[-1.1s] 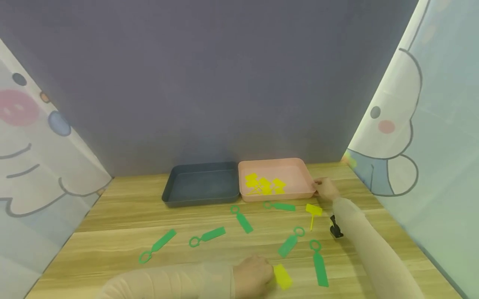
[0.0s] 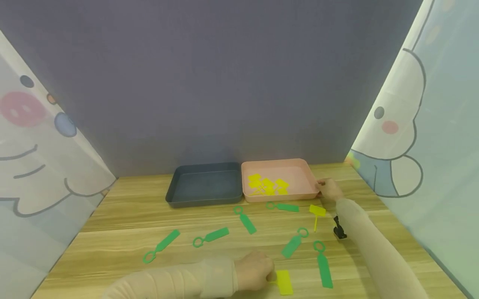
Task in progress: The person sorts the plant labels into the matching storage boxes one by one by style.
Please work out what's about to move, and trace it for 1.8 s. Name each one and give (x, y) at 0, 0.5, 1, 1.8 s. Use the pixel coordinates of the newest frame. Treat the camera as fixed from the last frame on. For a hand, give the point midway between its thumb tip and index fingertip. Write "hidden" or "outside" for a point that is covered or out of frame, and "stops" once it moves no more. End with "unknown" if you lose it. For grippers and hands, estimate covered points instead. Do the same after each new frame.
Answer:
yellow T-shaped plant label: (284, 282) (289, 253) (273, 188) hidden
left hand: (268, 289) (274, 260) (264, 197) unknown

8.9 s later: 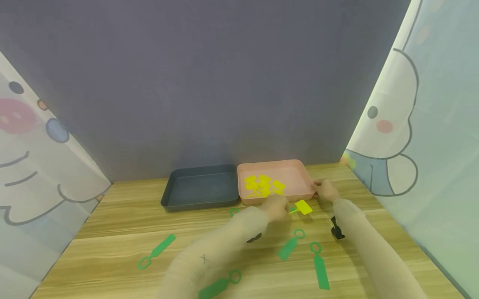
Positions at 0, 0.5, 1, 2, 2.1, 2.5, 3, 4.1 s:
yellow T-shaped plant label: (303, 208) (298, 187) (290, 179) (293, 186) stops
left hand: (288, 218) (282, 199) (277, 189) (284, 194) stops

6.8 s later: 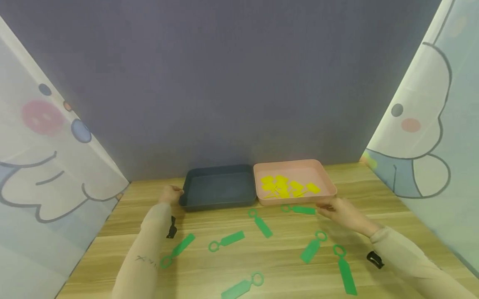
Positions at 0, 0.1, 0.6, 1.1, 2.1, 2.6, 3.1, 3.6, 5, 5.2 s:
green ring-top plant label: (300, 210) (300, 210) (300, 210) (299, 210) (299, 212) (299, 213) (298, 213) (298, 214) (259, 188) (253, 186)
right hand: (320, 211) (320, 212) (310, 212) (304, 213) unknown

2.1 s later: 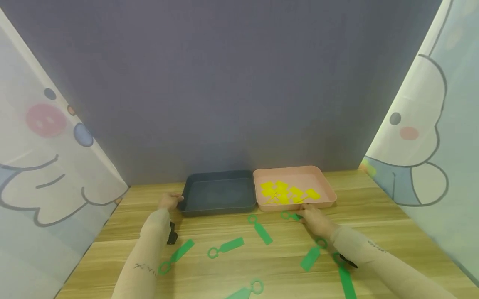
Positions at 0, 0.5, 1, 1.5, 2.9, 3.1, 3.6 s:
green ring-top plant label: (299, 218) (299, 219) (297, 219) (297, 220) (259, 193) (253, 191) (242, 191)

